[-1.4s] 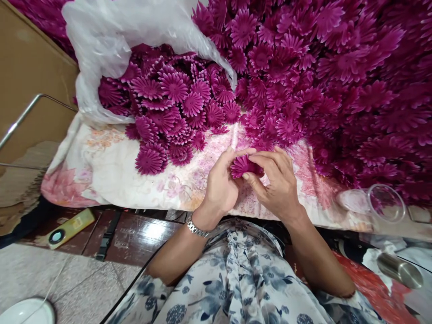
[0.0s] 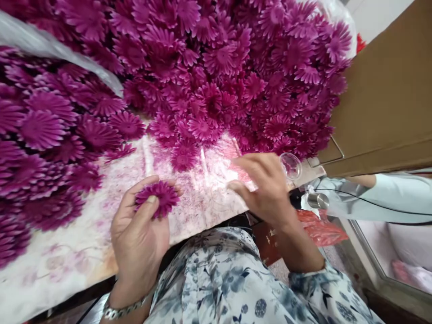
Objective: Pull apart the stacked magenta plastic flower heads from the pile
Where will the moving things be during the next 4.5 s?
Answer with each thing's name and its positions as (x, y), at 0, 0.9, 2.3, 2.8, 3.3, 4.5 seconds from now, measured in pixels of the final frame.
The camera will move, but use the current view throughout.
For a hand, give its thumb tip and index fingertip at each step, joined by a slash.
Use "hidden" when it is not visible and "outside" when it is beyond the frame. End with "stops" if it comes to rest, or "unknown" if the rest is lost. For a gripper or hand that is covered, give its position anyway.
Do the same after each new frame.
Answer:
stack of magenta plastic flower heads: (157, 198) (165, 200) (146, 201) (138, 208) (145, 207) (145, 207)
left hand: (160, 194)/(153, 179) (161, 197)/(160, 181) (135, 202)/(135, 179) (133, 206)/(131, 185) (138, 203)/(136, 181) (130, 204)/(132, 181)
right hand: (228, 182)/(232, 164) (262, 184)/(265, 184) (158, 191)/(159, 182) (179, 160)/(171, 158) (151, 200)/(158, 201) (170, 178)/(168, 178)

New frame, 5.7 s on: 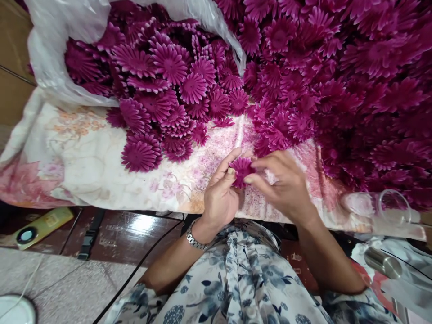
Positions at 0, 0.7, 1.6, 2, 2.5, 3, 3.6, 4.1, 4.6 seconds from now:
stack of magenta plastic flower heads: (242, 171) (243, 174) (239, 175) (254, 182) hidden hidden (248, 170) (250, 172) (244, 169)
left hand: (236, 167)/(239, 147) (237, 169)/(241, 149) (236, 169)/(243, 152) (250, 179)/(266, 163) (304, 222)/(306, 216) (309, 224)/(310, 225) (244, 165)/(246, 143) (252, 176)/(259, 157) (240, 164)/(244, 149)
right hand: (252, 171)/(256, 168) (267, 159)/(269, 148) (247, 174)/(247, 175) (296, 137)/(296, 132) (303, 137)/(301, 131) (309, 136)/(302, 131) (282, 160)/(279, 159) (256, 171)/(254, 175) (307, 148)/(316, 134)

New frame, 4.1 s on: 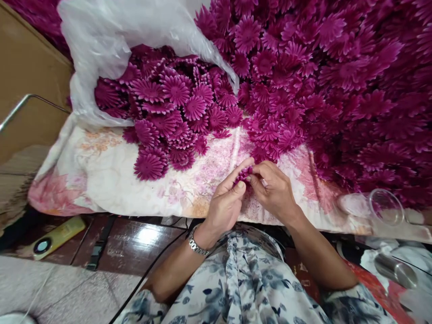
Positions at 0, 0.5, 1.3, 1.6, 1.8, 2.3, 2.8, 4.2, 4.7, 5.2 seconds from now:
left hand: (246, 179)/(252, 162) (235, 169)/(239, 156) (239, 168)/(246, 157) (250, 176)/(248, 156) (247, 175)/(247, 158) (247, 177)/(249, 158) (244, 179)/(247, 163) (249, 178)/(252, 160) (246, 178)/(248, 162) (251, 178)/(253, 180)
right hand: (250, 175)/(249, 179) (295, 153)/(301, 140) (289, 155)/(291, 148) (249, 177)/(249, 180) (265, 170)/(263, 172) (246, 180)/(248, 181) (263, 173)/(261, 178) (247, 183)/(251, 185) (256, 180)/(255, 185) (248, 184)/(255, 184)

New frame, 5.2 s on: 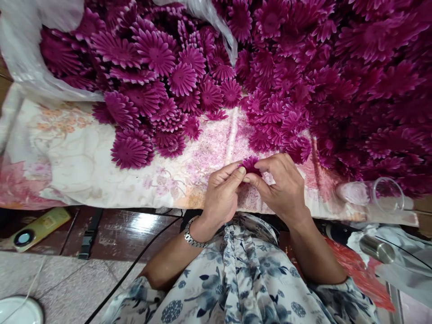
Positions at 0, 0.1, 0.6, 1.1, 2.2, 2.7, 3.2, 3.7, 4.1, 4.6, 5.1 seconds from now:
right hand: (247, 174)/(256, 173) (249, 170)/(255, 173) (279, 155)/(277, 159) (249, 168)/(255, 172) (262, 162)/(261, 166) (251, 170)/(256, 170) (277, 158)/(277, 161) (261, 164)/(259, 168) (263, 164)/(260, 169) (274, 162)/(272, 167) (266, 168)/(270, 165)

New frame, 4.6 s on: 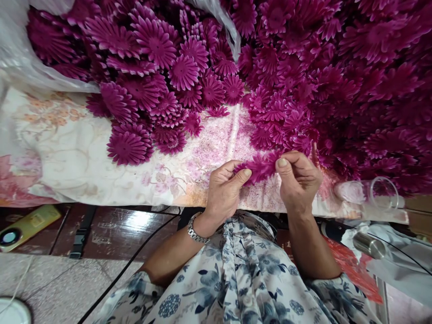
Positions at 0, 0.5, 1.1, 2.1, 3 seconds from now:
right hand: (277, 160)/(274, 165) (269, 166)/(272, 163) (296, 149)/(316, 124) (288, 110)/(299, 66) (342, 123)/(337, 117)

